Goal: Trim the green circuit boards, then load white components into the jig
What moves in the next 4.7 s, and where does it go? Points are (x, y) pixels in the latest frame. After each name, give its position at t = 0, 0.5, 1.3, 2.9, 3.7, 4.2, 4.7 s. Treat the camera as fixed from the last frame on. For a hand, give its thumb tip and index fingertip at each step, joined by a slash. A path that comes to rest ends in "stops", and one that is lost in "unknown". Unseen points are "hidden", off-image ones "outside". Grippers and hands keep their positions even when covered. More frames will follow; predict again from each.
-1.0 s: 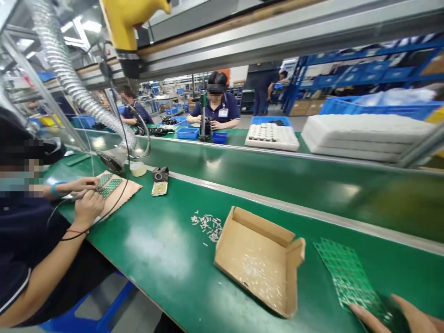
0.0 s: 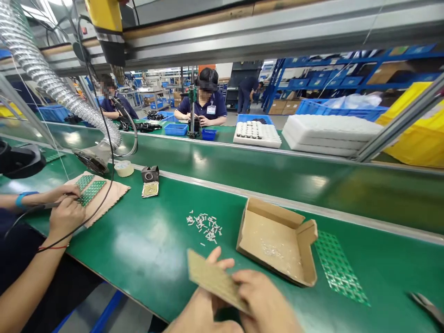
green and tan perforated circuit board panel: (216, 282) (172, 281) (174, 285) hidden hidden (204, 291) (204, 292)
tiny white component: hidden hidden hidden (206, 242) (195, 250) stops
left hand: (240, 331)/(221, 253) (174, 305)/(181, 252) (178, 289)/(180, 259) unknown
right hand: (239, 308)/(233, 311) (204, 241)/(200, 244) (204, 244)/(198, 243) (207, 242)/(208, 249) (200, 248)/(197, 255) stops

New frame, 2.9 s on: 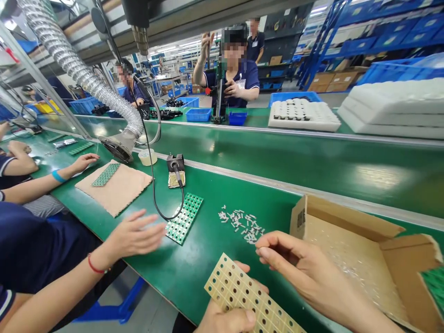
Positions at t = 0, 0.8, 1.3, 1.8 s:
tiny white component: (256, 249) (243, 259) stops
right hand: (260, 250)/(258, 257) (250, 257)/(246, 266) (250, 260)/(247, 270) (249, 261)/(245, 270)

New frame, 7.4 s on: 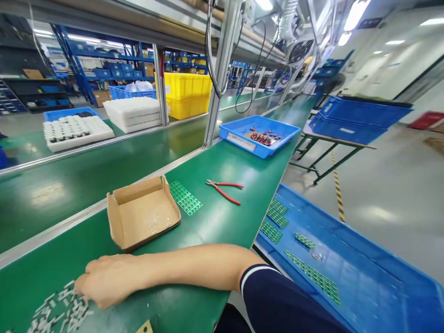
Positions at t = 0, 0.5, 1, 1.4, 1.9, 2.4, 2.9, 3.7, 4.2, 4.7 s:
tiny white component: hidden (68, 326) outside outside outside outside outside outside outside hidden
right hand: (92, 296)/(84, 301) (73, 317)/(70, 329) outside outside outside outside outside outside outside (86, 314)/(85, 328)

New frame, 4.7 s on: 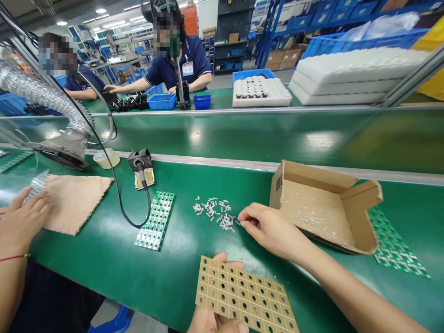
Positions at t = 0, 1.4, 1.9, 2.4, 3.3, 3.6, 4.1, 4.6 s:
green and tan perforated circuit board panel: (244, 296) hidden (242, 292) (240, 291) (240, 292) (240, 293) (232, 296) (229, 297)
tiny white component: hidden hidden hidden hidden hidden (239, 228) (210, 283) (211, 282)
right hand: (245, 220)/(241, 226) (243, 232)/(240, 237) (243, 230)/(241, 238) (251, 224)/(247, 229) (244, 229)/(242, 233) (248, 225)/(248, 233) (226, 273)/(216, 295) (221, 274)/(217, 294)

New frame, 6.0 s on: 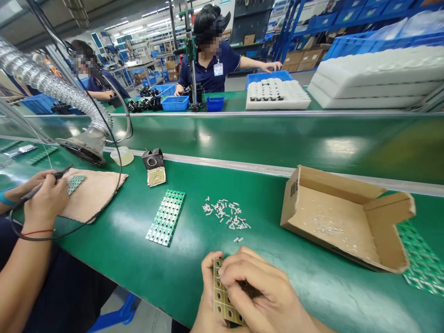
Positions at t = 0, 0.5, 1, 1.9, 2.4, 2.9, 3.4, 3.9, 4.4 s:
green and tan perforated circuit board panel: (236, 298) (236, 296) (237, 299) (250, 297) (250, 297) (250, 297) (249, 297) (236, 298) (234, 297)
tiny white component: hidden hidden hidden hidden hidden hidden (228, 224) (220, 291) (215, 288)
left hand: outside/(229, 261) (264, 332)/(226, 262) outside/(224, 261) outside/(217, 253) outside/(219, 254) outside/(222, 250) outside/(219, 249) outside/(228, 260) outside/(229, 262)
right hand: (233, 272)/(227, 290) (233, 277)/(227, 285) (228, 275)/(224, 294) (231, 227)/(227, 232) (234, 225)/(231, 230) (233, 226)/(232, 232) (235, 224)/(231, 230) (230, 281)/(224, 298) (225, 285)/(226, 303)

